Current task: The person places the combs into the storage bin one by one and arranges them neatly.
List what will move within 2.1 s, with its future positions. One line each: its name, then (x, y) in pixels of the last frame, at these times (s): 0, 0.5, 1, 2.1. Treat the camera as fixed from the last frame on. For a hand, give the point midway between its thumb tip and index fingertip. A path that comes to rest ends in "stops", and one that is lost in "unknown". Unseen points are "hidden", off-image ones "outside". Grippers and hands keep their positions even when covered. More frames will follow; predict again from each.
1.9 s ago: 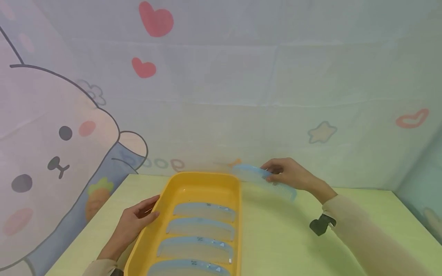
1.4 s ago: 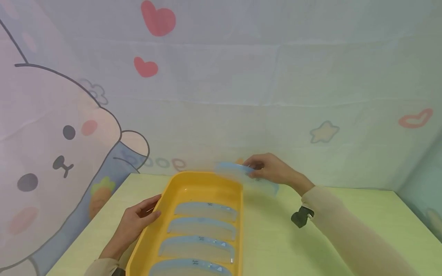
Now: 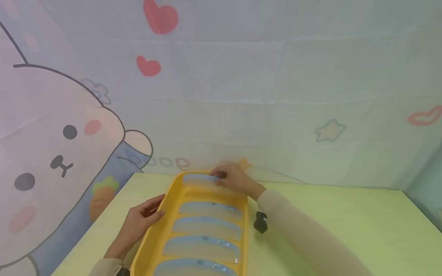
translucent blue comb: (213, 183) (213, 189) (214, 192) (213, 193)
right hand: (212, 178) (212, 183) (214, 185) (216, 188)

